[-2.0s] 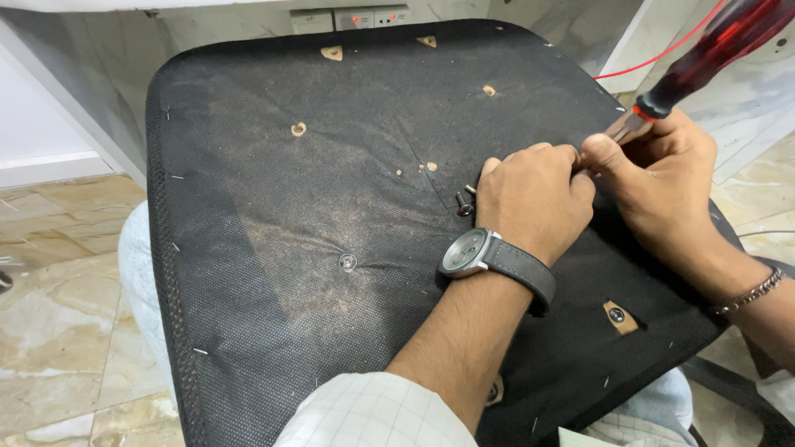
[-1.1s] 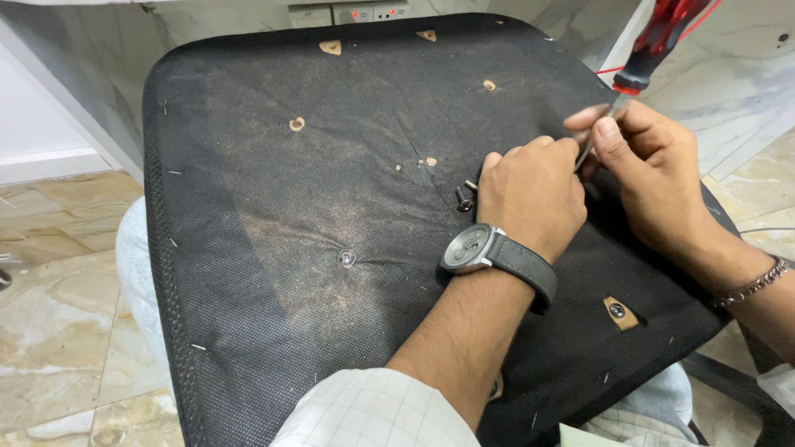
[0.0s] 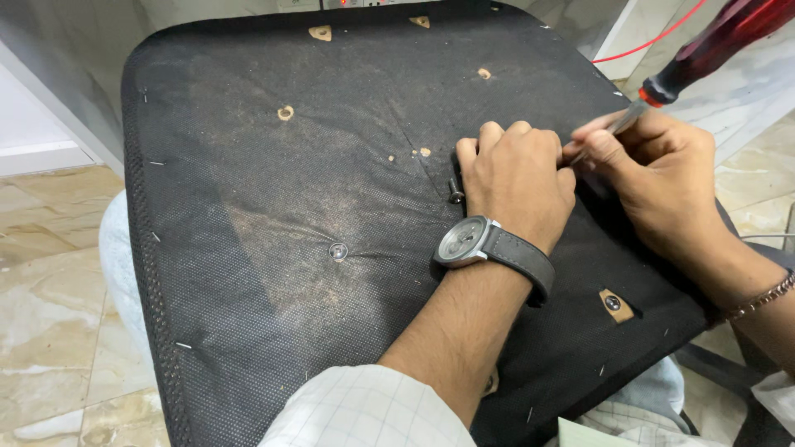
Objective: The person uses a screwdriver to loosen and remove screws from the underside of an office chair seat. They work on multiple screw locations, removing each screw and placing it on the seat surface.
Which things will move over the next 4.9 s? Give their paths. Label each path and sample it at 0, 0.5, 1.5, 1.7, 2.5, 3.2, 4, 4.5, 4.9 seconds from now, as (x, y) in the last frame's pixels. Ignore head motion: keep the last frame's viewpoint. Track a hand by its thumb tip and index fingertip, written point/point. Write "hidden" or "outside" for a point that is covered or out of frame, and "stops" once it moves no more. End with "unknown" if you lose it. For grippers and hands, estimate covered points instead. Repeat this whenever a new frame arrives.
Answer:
red and black screwdriver: (662, 87) (686, 96) (654, 71) (680, 72) (663, 70) (648, 70) (649, 66) (643, 63) (624, 71)
left hand: (566, 171)/(551, 163) (582, 170)/(561, 168) (576, 170)/(566, 162) (579, 162)/(567, 159) (578, 171)/(568, 169) (573, 169)/(558, 165) (576, 166)/(560, 169) (577, 168)/(559, 168) (568, 170)/(553, 168)
right hand: (590, 128)/(581, 131) (609, 118)/(601, 130) (607, 103)/(603, 114) (630, 98)/(621, 109) (624, 99)/(606, 112) (608, 117)/(605, 128) (626, 104)/(595, 109) (617, 111)/(592, 111) (589, 122)/(576, 120)

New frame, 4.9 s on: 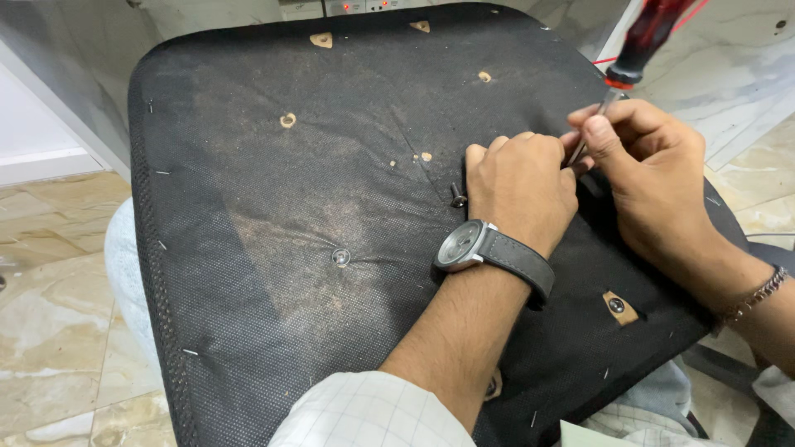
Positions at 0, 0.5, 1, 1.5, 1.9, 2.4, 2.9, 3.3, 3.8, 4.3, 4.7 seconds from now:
red and black screwdriver: (625, 72) (624, 74) (640, 79) (640, 75) (639, 77) (626, 72) (620, 74) (651, 71) (656, 81) (664, 88) (646, 70)
right hand: (590, 123)/(578, 122) (584, 128)/(586, 127) (594, 119)/(583, 124) (598, 120)/(582, 124) (590, 121)/(597, 135) (588, 125)/(597, 122) (590, 126)/(594, 121) (620, 111)/(598, 104) (611, 112)/(595, 113) (599, 120)/(611, 123) (611, 117)/(587, 111)

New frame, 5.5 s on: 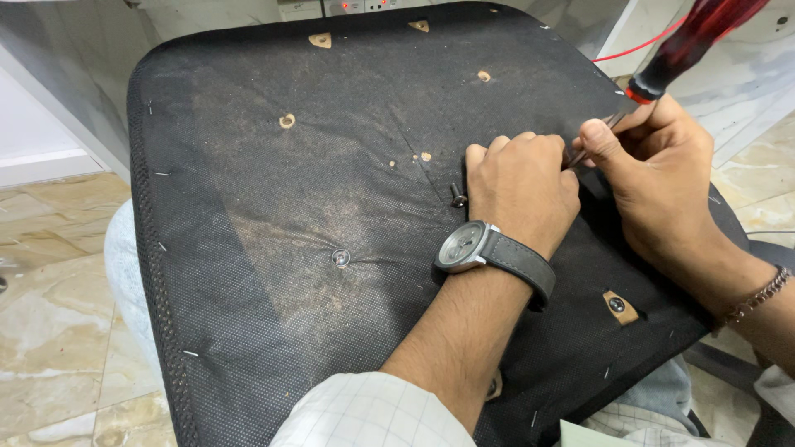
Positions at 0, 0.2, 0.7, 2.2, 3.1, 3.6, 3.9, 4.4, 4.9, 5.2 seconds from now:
red and black screwdriver: (647, 86) (646, 77) (643, 75) (640, 76) (633, 76) (639, 80) (659, 79) (651, 74) (639, 75) (634, 85)
right hand: (593, 123)/(602, 131) (611, 117)/(590, 115) (611, 121)/(602, 131) (603, 116)/(601, 126) (601, 116)/(590, 121) (592, 126)/(600, 129) (598, 117)/(590, 127) (599, 120)/(590, 125) (599, 119)/(592, 127) (594, 123)/(592, 125)

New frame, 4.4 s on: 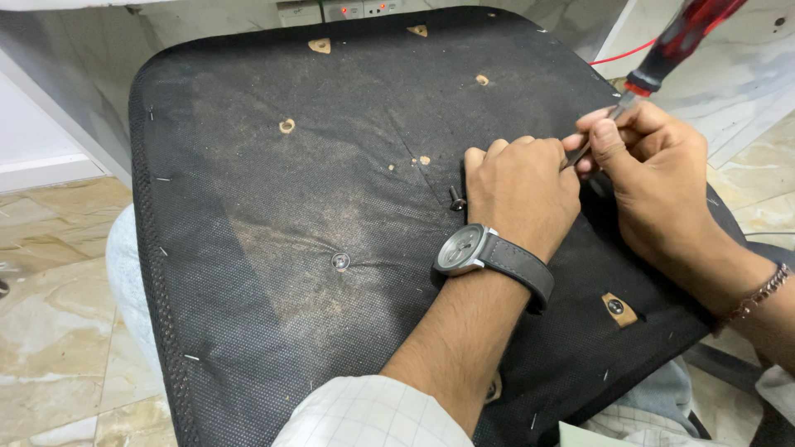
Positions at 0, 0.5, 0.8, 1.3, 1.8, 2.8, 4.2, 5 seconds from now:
red and black screwdriver: (646, 79) (634, 81) (629, 90) (636, 89) (645, 88) (644, 91) (643, 82) (665, 86)
right hand: (596, 125)/(587, 129) (596, 124)/(588, 131) (590, 128)/(589, 129) (590, 130)/(594, 129) (596, 128)/(603, 129) (588, 135)/(604, 140) (601, 131)/(594, 128) (599, 126)/(601, 130)

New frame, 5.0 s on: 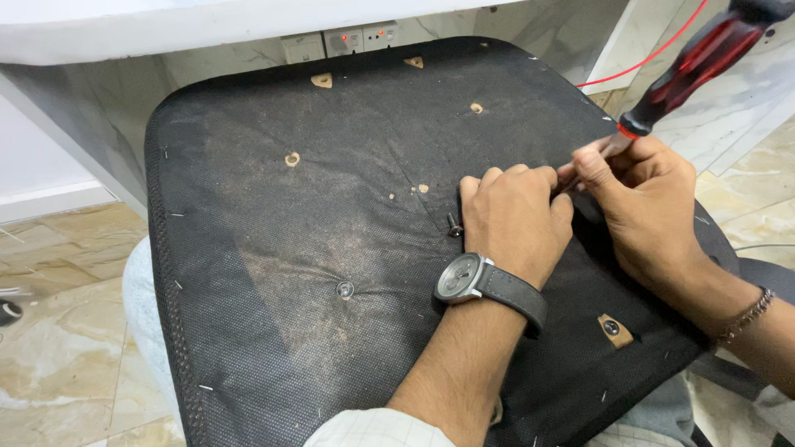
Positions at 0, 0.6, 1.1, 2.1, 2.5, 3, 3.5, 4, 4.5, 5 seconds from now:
red and black screwdriver: (643, 115) (642, 108) (637, 112) (611, 108) (603, 120) (606, 132) (623, 123) (617, 115) (629, 121) (633, 116)
right hand: (584, 152)/(587, 156) (602, 146)/(566, 131) (582, 154)/(578, 169) (589, 153)/(570, 155) (577, 155)/(582, 166) (570, 168)/(577, 164) (579, 160)/(580, 161) (585, 155)/(589, 160) (594, 160)/(576, 151) (591, 149)/(573, 150)

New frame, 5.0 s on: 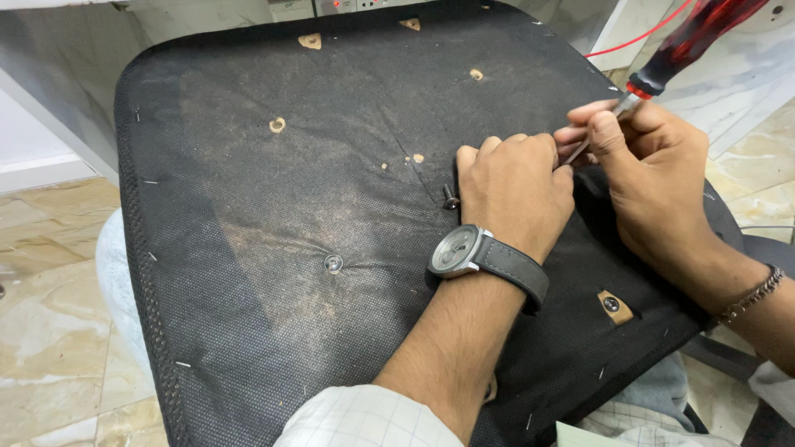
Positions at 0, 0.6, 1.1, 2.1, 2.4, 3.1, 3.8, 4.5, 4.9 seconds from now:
red and black screwdriver: (647, 81) (630, 79) (615, 80) (655, 73) (667, 87) (587, 83) (370, 19) (392, 10) outside
small silver screw: hidden hidden hidden hidden hidden (264, 138) (295, 104) (282, 111) (270, 112)
left hand: (566, 170)/(550, 168) (564, 167)/(546, 168) (561, 168)/(550, 167) (465, 140)/(448, 149) (286, 85)/(288, 93) (279, 138)/(267, 146) (296, 119)/(288, 120) (294, 117)/(278, 119) (280, 116)/(263, 115)
right hand: (600, 117)/(580, 118) (580, 124)/(588, 137) (590, 126)/(569, 112) (601, 123)/(586, 125) (596, 126)/(584, 134) (498, 116)/(490, 114) (334, 41)/(324, 55) (353, 54)/(346, 66) (488, 15)/(482, 22)

